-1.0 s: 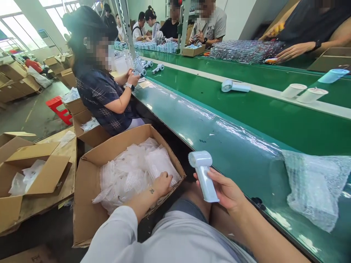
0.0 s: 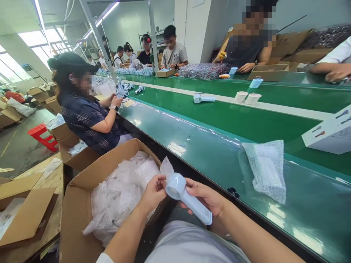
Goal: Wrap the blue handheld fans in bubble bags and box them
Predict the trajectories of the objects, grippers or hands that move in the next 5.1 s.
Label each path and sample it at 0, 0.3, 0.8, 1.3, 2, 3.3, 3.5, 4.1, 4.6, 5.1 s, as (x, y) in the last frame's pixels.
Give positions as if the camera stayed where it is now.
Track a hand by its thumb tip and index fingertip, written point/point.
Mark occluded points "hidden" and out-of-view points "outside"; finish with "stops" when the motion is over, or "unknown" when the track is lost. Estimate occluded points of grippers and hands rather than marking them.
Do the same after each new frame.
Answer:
light blue handheld fan: (186, 197) (189, 196) (196, 196) (199, 149) (216, 143) outside outside hidden hidden hidden
clear bubble bag: (166, 170) (165, 167) (175, 167) (190, 153) (217, 142) outside outside hidden hidden hidden
blue fan in bubble bag: (267, 169) (267, 169) (267, 169) (267, 169) (267, 169) (267, 169) (267, 169) (267, 169) (267, 169) (266, 161)
small white product box: hidden hidden hidden outside outside outside outside outside outside (313, 90)
left hand: (171, 191)/(168, 184) (165, 183)/(165, 185) (187, 197)/(193, 197) (187, 137)/(185, 137) (211, 141)/(208, 145) outside outside outside (338, 142)/(341, 150) (286, 96)/(293, 96)
right hand: (187, 190)/(177, 182) (186, 187)/(180, 179) (188, 184)/(191, 183) (203, 150)/(202, 147) unknown

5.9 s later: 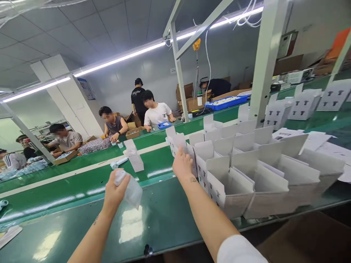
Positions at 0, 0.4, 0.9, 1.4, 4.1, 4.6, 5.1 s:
blue fan in bubble bag: (129, 188) (120, 172) (133, 177) (151, 177) hidden hidden hidden
small white product box: (178, 146) (161, 189) (159, 201) (161, 201) (147, 156) hidden hidden
left hand: (129, 176)/(123, 171) (99, 166)/(101, 165) (120, 169)/(118, 167) (148, 178)/(150, 165) (64, 252)/(63, 258) outside outside
right hand: (181, 159)/(182, 148) (157, 178)/(156, 177) (158, 186)/(150, 166) (160, 187)/(153, 170) unknown

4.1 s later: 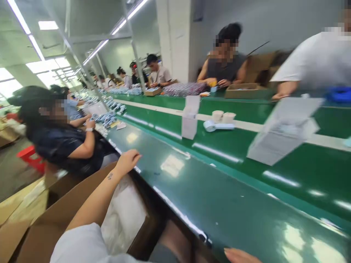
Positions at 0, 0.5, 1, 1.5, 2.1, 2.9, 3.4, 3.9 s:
clear bubble bag: hidden hidden (98, 247) (104, 248) (120, 214) (125, 213) stops
left hand: (140, 159)/(139, 160) (127, 252)/(124, 241) (104, 250)/(103, 251) (99, 252)/(108, 228) (101, 206)/(104, 204) (109, 193)/(114, 192) (120, 227)/(120, 232) (93, 222)/(94, 225)

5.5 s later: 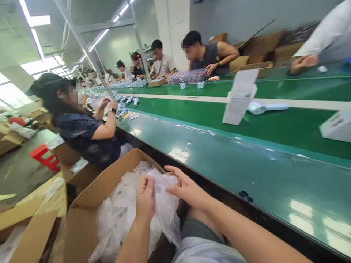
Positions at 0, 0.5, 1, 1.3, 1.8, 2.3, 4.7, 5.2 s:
clear bubble bag: (166, 202) (158, 180) (143, 177) (149, 185) (141, 188) (141, 188) (141, 188) hidden
left hand: (150, 178)/(150, 181) (178, 228)/(177, 214) (157, 191)/(154, 182) (157, 181)/(154, 183) (131, 204)/(129, 207) (125, 209)/(127, 210) unknown
right hand: (168, 180)/(167, 169) (174, 160)/(180, 158) (160, 169)/(160, 159) (172, 163)/(175, 160) (171, 186)/(173, 185) (156, 198)/(159, 196) (175, 189)/(178, 190) (148, 195)/(150, 188)

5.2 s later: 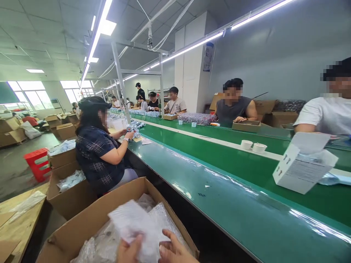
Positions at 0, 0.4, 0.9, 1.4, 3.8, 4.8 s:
clear bubble bag: (137, 228) (181, 212) (192, 243) (199, 256) (164, 244) hidden
clear bubble bag: hidden hidden hidden hidden (122, 202) outside
left hand: (141, 235)/(139, 235) (170, 229)/(163, 218) (192, 235)/(187, 239) (200, 238)/(194, 230) (118, 218)/(120, 218) (172, 250)/(172, 249)
right hand: (161, 247)/(160, 236) (200, 212)/(199, 216) (219, 219)/(209, 215) (215, 226)/(211, 232) unknown

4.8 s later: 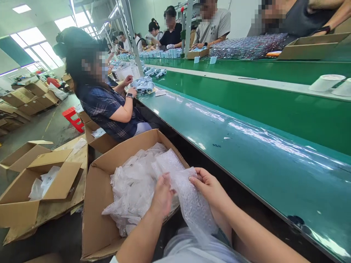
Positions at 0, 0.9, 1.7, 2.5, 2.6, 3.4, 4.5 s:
clear bubble bag: (191, 199) (173, 173) (171, 170) hidden hidden hidden hidden
clear bubble bag: hidden hidden hidden (174, 174) (177, 174) (198, 208) (192, 181)
left hand: (175, 180)/(175, 179) (186, 177)/(181, 168) (150, 162)/(147, 164) (149, 169)/(157, 167) (167, 175)/(165, 172) (184, 182)/(179, 167) (175, 167)/(168, 163)
right hand: (189, 177)/(188, 174) (186, 187)/(183, 189) (188, 188)/(186, 193) (188, 171)/(190, 169) (190, 173)/(190, 164) (204, 173)/(188, 173) (203, 172)/(202, 175)

